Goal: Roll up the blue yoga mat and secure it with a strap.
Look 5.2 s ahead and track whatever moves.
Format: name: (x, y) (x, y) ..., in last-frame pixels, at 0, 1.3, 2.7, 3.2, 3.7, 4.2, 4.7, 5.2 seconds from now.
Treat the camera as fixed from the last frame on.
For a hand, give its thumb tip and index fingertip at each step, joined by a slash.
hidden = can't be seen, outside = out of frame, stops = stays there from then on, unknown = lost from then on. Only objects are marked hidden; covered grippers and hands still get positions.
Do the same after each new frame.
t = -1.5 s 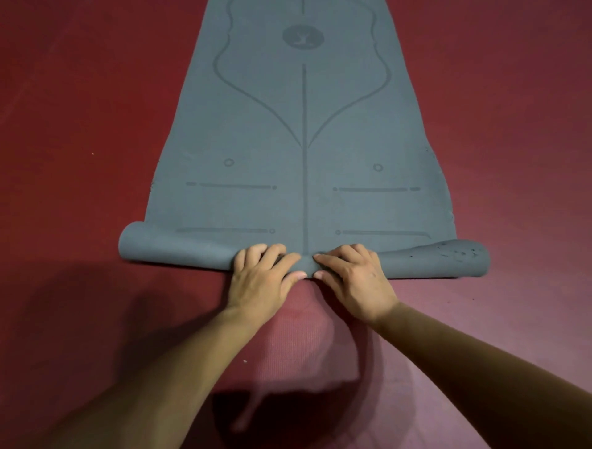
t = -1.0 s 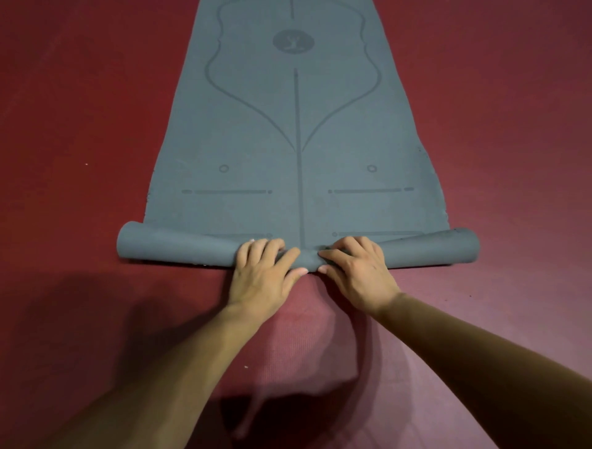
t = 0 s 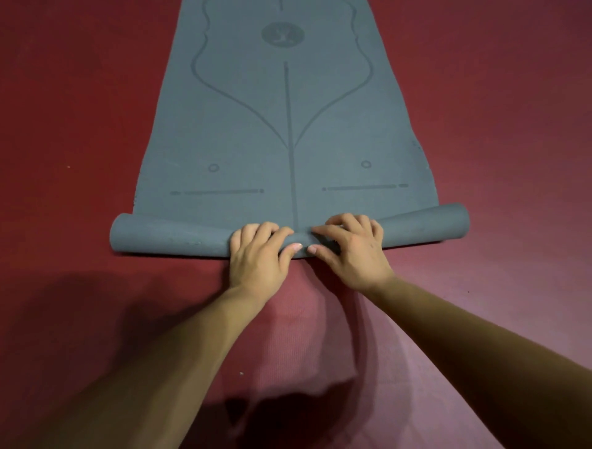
blue yoga mat: (290, 146) (287, 138) (280, 100) (282, 95) (285, 91) (285, 88) stops
left hand: (295, 242)/(286, 234) (295, 229)/(286, 222) (293, 198)/(289, 196) (297, 197)/(292, 186) (296, 187)/(284, 179) (289, 173)/(282, 173) (291, 173)/(283, 166) (288, 172)/(284, 163)
right hand: (312, 243)/(316, 227) (308, 238)/(315, 219) (305, 204)/(315, 192) (306, 189)/(314, 180) (309, 186)/(314, 177) (303, 183)/(310, 170) (301, 180)/(310, 160) (301, 170)/(308, 157)

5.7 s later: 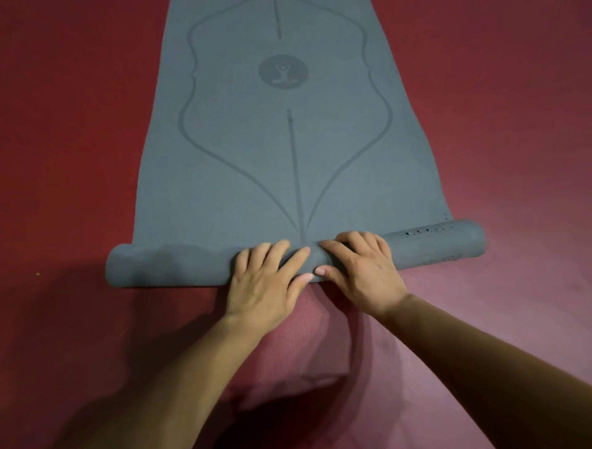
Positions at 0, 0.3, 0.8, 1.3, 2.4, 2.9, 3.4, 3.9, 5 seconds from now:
blue yoga mat: (292, 159) (291, 154) (288, 144) (288, 130) (291, 100) (290, 93) (285, 81) (283, 80) (278, 62)
left hand: (304, 271)/(299, 247) (301, 256)/(296, 238) (293, 250)/(291, 232) (293, 242)/(291, 222) (300, 191)/(294, 179) (299, 188)/(293, 175) (290, 179)/(283, 167) (292, 169)/(285, 155) (287, 150)/(280, 133)
right hand: (319, 264)/(326, 241) (314, 261)/(326, 233) (312, 241)/(322, 221) (309, 233)/(321, 215) (315, 205)/(316, 180) (318, 200)/(316, 171) (314, 182)/(315, 156) (310, 163)/(314, 144) (305, 143)/(311, 129)

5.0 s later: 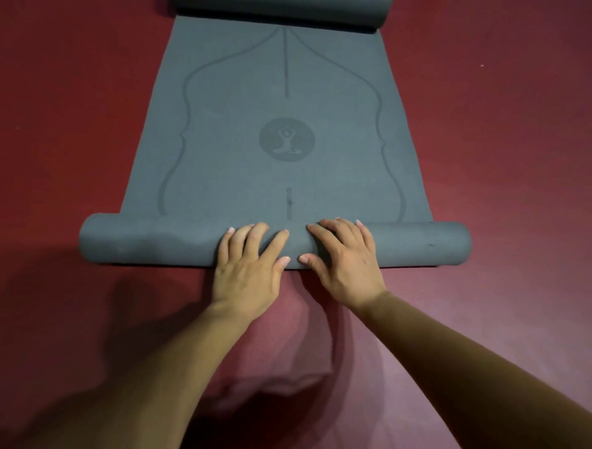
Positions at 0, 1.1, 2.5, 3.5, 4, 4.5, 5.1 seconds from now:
blue yoga mat: (280, 153) (278, 104) (289, 82) (297, 70) (295, 60) (289, 54) (282, 44)
left hand: (281, 255)/(276, 230) (281, 208)/(279, 191) (294, 180)/(285, 161) (294, 143)/(281, 136) (295, 135)/(283, 123) (294, 129)/(282, 119) (297, 116)/(284, 108)
right hand: (303, 251)/(313, 227) (304, 219)/(319, 198) (307, 175)/(313, 156) (315, 162)/(316, 137) (311, 142)/(317, 119) (308, 137)/(316, 112) (308, 123)/(318, 99)

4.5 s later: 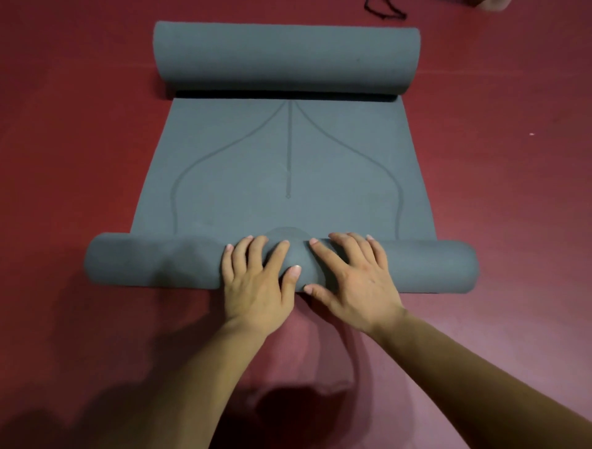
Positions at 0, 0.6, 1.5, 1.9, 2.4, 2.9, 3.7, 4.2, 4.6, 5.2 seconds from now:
blue yoga mat: (285, 176) (277, 162) (268, 143) (260, 130) (274, 122) (277, 113) (283, 103) (279, 97) (282, 89) (289, 86)
left hand: (291, 266)/(278, 245) (295, 248)/(282, 230) (292, 222)/(287, 192) (287, 196)/(286, 185) (287, 189)/(289, 177) (284, 174)/(281, 162) (288, 157)/(283, 148) (294, 141)/(288, 136) (296, 132)/(288, 122) (296, 121)/(288, 110)
right hand: (307, 283)/(319, 241) (308, 261)/(322, 221) (304, 218)/(320, 189) (304, 210)/(322, 185) (304, 183)/(321, 167) (298, 179)/(319, 157) (302, 160)/(320, 138) (303, 156)/(318, 131) (307, 145)/(321, 120) (308, 137)/(319, 111)

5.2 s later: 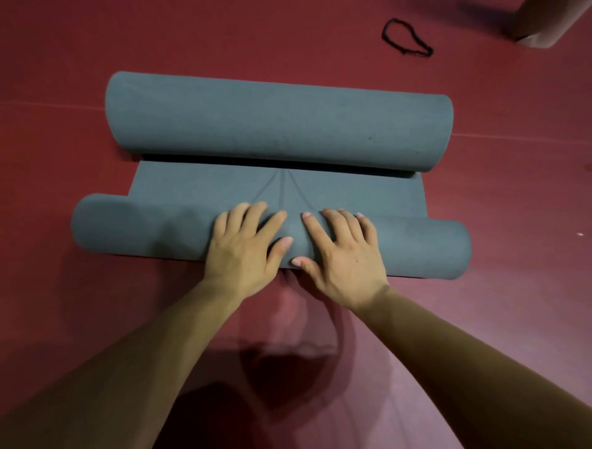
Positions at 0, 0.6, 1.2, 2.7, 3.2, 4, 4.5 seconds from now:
blue yoga mat: (278, 183) (288, 168) (280, 155) (277, 123) (279, 118) (269, 92) (274, 91)
left hand: (284, 234)/(274, 211) (273, 215)/(266, 193) (282, 187)/(275, 167) (281, 120)/(279, 94) (280, 121)/(282, 97) (282, 85)/(282, 69) (283, 65)/(284, 54)
right hand: (298, 253)/(316, 214) (298, 232)/(312, 195) (294, 203)/(313, 172) (293, 149)/(309, 138) (294, 129)/(318, 117) (290, 98)/(307, 91) (286, 90)/(307, 72)

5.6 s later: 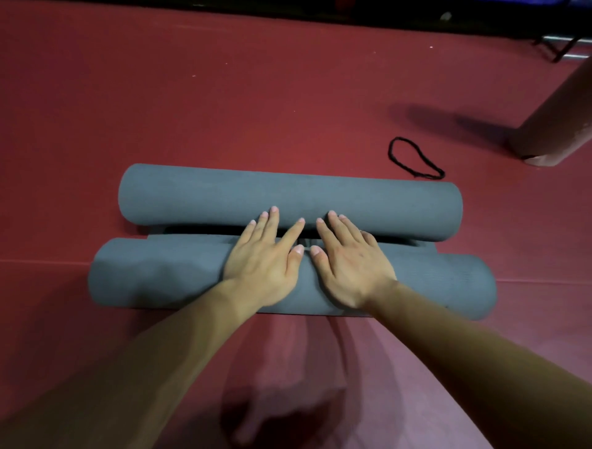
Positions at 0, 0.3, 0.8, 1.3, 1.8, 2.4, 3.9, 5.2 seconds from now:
blue yoga mat: (291, 245) (292, 238) (292, 228) (294, 218) (287, 207) (290, 200) (298, 163) (296, 143)
left hand: (300, 246)/(299, 215) (297, 228)/(296, 198) (301, 223)/(301, 193) (301, 199)/(296, 175) (299, 187)/(299, 161) (309, 193)/(301, 158) (304, 152)/(299, 125) (307, 114)/(296, 109)
right hand: (316, 245)/(321, 216) (317, 236)/(329, 211) (322, 218)/(328, 199) (310, 205)/(322, 178) (314, 206)/(324, 183) (316, 203)/(328, 182) (319, 148)/(330, 133) (318, 121)/(327, 114)

